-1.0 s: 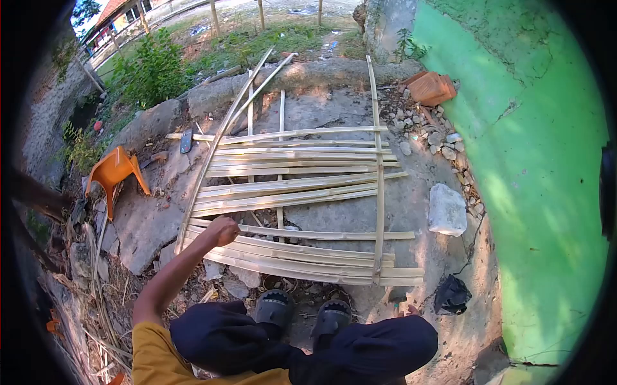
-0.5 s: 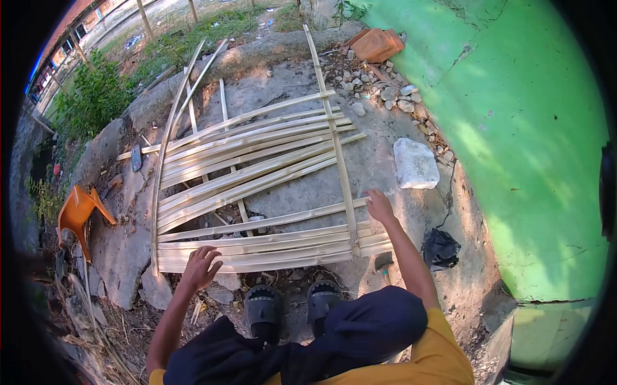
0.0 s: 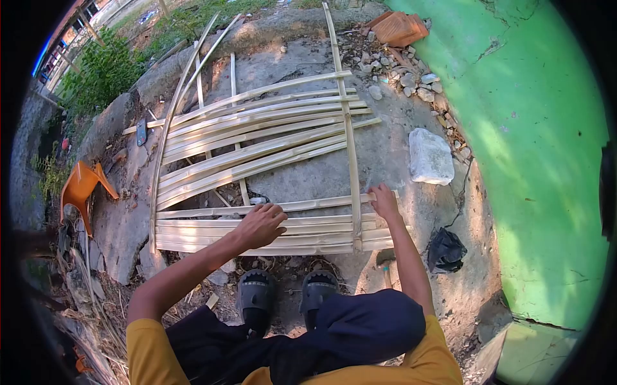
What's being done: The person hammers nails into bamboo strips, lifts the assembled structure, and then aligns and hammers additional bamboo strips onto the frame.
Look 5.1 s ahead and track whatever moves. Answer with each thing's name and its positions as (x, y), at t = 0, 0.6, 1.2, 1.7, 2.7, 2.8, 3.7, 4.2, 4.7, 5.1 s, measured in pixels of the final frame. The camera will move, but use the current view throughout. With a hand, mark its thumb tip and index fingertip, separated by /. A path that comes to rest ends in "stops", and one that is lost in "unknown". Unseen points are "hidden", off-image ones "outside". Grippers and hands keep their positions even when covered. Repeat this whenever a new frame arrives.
long bamboo strip: (270, 207) (264, 207) (257, 204) (260, 207) (271, 216) (271, 216) (268, 222) (275, 223) stops
assembled bamboo slat frame: (272, 238) (272, 238) (258, 240) (263, 239) (271, 244) stops
left hand: (284, 228)/(284, 217) (351, 231)/(337, 209) (348, 225)/(338, 211) (346, 228)/(340, 214) (342, 267)/(345, 225) (338, 263)/(345, 224) (333, 251)/(344, 220) (329, 260)/(341, 223) stops
right hand: (371, 201)/(370, 188) (377, 201)/(378, 190) (380, 187)/(378, 180) (382, 192)/(381, 188) (380, 208)/(380, 203) (381, 209)/(381, 204) (378, 219)/(379, 212) (365, 224)/(369, 211) (361, 228)/(361, 215) (362, 226)/(362, 215)

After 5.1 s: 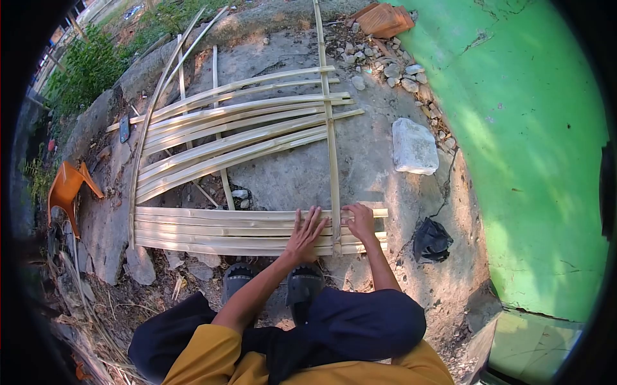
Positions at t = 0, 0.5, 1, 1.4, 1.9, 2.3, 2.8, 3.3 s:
long bamboo strip: (258, 215) (257, 215) (257, 215) (259, 215) (259, 214) (268, 215) (273, 215) (275, 216)
assembled bamboo slat frame: (254, 238) (253, 238) (253, 238) (255, 239) (254, 238) (262, 239) (268, 239) (271, 240)
left hand: (314, 252)/(326, 215) (314, 253)/(326, 214) (313, 252)/(327, 214) (313, 253)/(327, 215) (313, 253)/(326, 214) (313, 255)/(329, 214) (315, 258)/(331, 215) (316, 261)/(340, 217)
right hand: (345, 216)/(344, 206) (344, 218)/(343, 206) (368, 231)/(370, 221) (381, 264)/(389, 256) (370, 267)/(378, 260) (363, 255)/(350, 249) (378, 229)/(359, 217) (380, 214)/(359, 198)

